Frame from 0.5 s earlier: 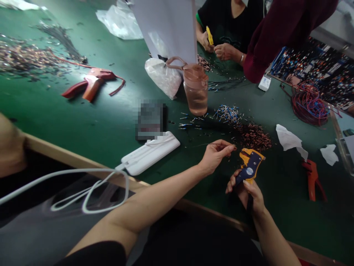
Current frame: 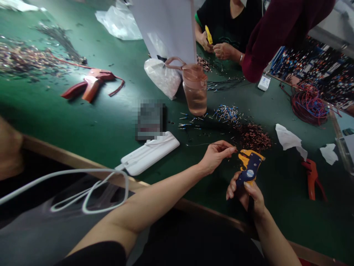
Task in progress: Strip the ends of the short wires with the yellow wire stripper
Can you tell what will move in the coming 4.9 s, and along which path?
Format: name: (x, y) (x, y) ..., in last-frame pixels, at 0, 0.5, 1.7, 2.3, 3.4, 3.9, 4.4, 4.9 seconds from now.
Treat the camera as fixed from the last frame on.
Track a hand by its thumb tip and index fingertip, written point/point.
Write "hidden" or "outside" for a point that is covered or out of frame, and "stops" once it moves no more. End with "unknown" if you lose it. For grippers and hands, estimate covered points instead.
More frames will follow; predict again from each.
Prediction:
short thin black wire: (213, 144) (213, 145) (216, 156) (212, 147) (212, 144) (213, 145) (214, 143) (211, 144)
left hand: (239, 149)/(233, 151) (239, 149)/(233, 150) (245, 166)/(241, 166) (238, 149)/(234, 152) (238, 148)/(232, 151) (238, 149)/(233, 153) (237, 148)/(233, 151) (237, 148)/(233, 150)
right hand: (245, 184)/(236, 179) (244, 180)/(240, 183) (239, 175)/(236, 180) (248, 174)/(241, 173) (247, 183)/(236, 180) (244, 185)/(235, 182) (244, 180)/(240, 183) (247, 177)/(241, 171)

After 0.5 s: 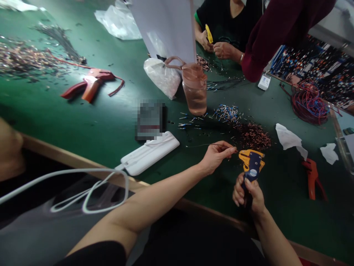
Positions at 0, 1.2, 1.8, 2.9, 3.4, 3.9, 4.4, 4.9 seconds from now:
short thin black wire: (213, 145) (215, 156) (211, 147) (212, 144) (213, 144) (214, 143) (211, 144) (219, 154)
left hand: (239, 149)/(233, 150) (245, 165)/(241, 166) (238, 149)/(234, 152) (238, 148)/(232, 151) (238, 149)/(233, 153) (237, 148)/(233, 151) (237, 148)/(233, 150) (244, 162)/(241, 162)
right hand: (244, 180)/(240, 183) (239, 175)/(236, 180) (249, 174)/(241, 173) (247, 183)/(236, 180) (244, 185)/(235, 182) (244, 180)/(240, 183) (247, 177)/(241, 171) (240, 177)/(237, 174)

